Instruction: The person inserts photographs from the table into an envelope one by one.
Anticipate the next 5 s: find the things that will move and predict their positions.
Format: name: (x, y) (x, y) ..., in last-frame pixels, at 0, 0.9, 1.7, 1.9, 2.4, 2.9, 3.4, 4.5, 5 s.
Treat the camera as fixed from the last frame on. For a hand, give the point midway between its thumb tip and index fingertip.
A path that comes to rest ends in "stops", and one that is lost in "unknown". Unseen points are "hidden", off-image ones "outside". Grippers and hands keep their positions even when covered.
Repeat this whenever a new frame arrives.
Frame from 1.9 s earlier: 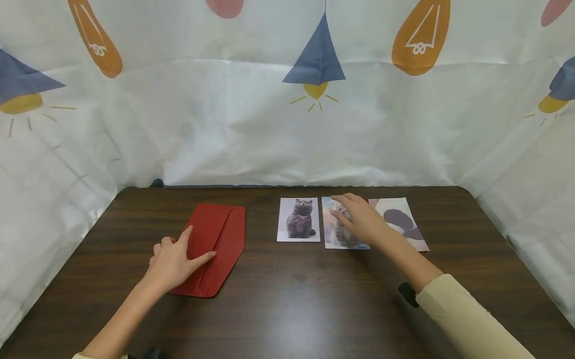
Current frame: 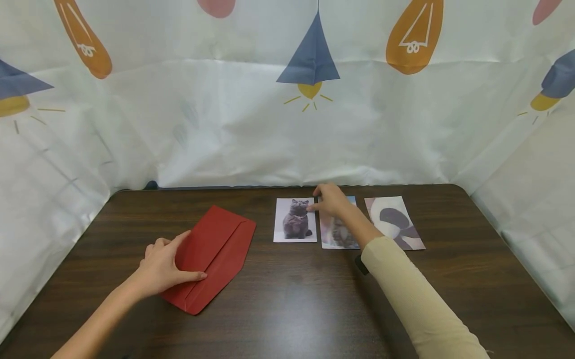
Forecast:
red envelope: (210, 257) (214, 252) (218, 246) (220, 247) (219, 245) (221, 238) (221, 233) (234, 217) (240, 213)
left hand: (186, 253) (193, 254) (197, 251) (197, 251) (198, 250) (199, 246) (201, 242) (217, 228) (224, 222)
right hand: (302, 203) (302, 204) (298, 197) (300, 195) (303, 193) (303, 192) (304, 191) (312, 191) (312, 192)

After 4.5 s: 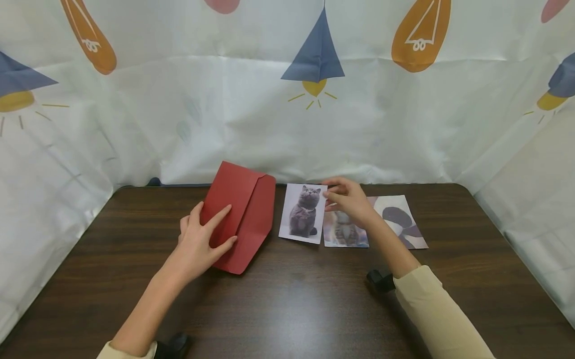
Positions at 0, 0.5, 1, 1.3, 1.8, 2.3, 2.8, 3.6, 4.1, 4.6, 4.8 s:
red envelope: (237, 214) (244, 211) (250, 208) (255, 206) (265, 201) (271, 194) (273, 193) (272, 196) (276, 198) (282, 199) (283, 199)
left hand: (220, 225) (227, 220) (234, 218) (241, 216) (253, 211) (259, 206) (263, 204) (263, 207) (266, 211) (271, 212) (273, 212)

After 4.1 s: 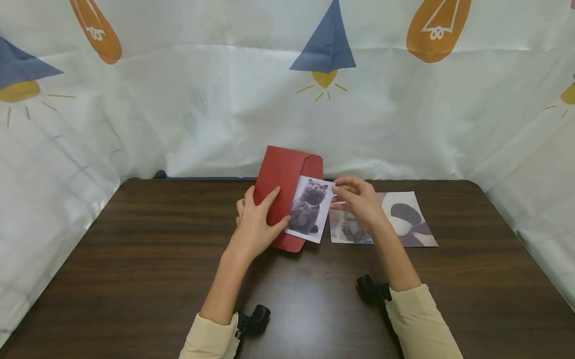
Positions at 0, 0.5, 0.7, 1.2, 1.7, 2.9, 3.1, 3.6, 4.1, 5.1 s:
red envelope: (283, 193) (289, 195) (290, 195) (291, 194) (291, 195) (301, 197) (301, 197) (305, 198) (302, 200) (292, 202)
gray cat photo with white background: (309, 208) (308, 213) (308, 213) (307, 213) (308, 214) (308, 218) (307, 218) (308, 219) (306, 220) (298, 219)
left hand: (273, 206) (278, 207) (280, 207) (281, 207) (282, 208) (289, 208) (290, 208) (291, 209) (289, 209) (278, 210)
right hand: (326, 187) (323, 188) (321, 188) (320, 188) (316, 190) (311, 192) (310, 192) (309, 193) (309, 193) (327, 185)

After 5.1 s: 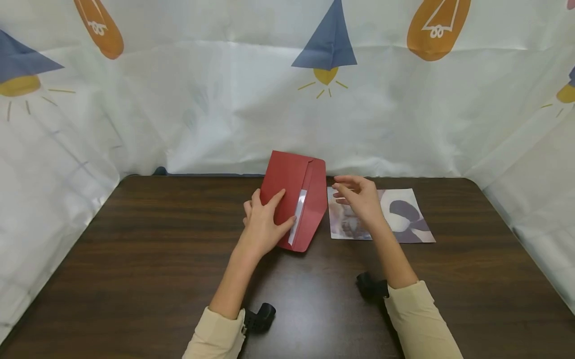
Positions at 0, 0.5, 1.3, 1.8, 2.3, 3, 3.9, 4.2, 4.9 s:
right hand: (327, 182) (346, 180) (351, 185) (356, 185) (355, 187) (354, 190) (352, 188) (354, 187) (359, 187)

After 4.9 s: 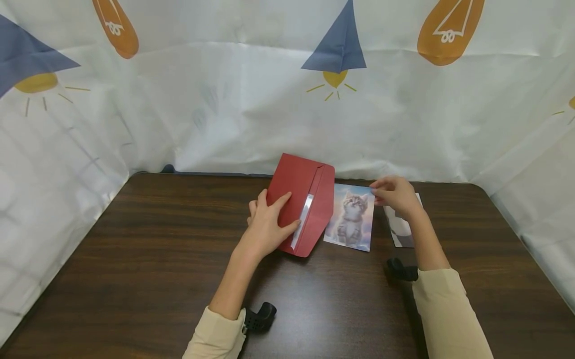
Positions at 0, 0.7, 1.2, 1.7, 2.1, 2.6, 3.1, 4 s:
tabby kitten photo with pastel background: (351, 216) (350, 217) (350, 218) (349, 216) (354, 217) (356, 219) (351, 220) (340, 220)

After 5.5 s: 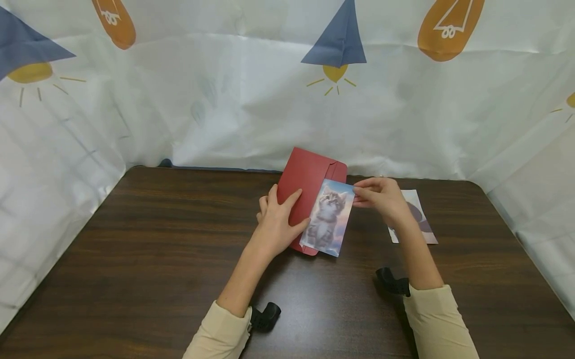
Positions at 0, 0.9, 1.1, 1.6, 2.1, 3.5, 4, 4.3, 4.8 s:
red envelope: (307, 193) (310, 195) (310, 195) (313, 197) (316, 198) (325, 203) stops
left hand: (296, 206) (298, 206) (298, 207) (302, 207) (304, 208) (312, 211) unknown
right hand: (347, 189) (342, 190) (342, 189) (340, 189) (338, 189) stops

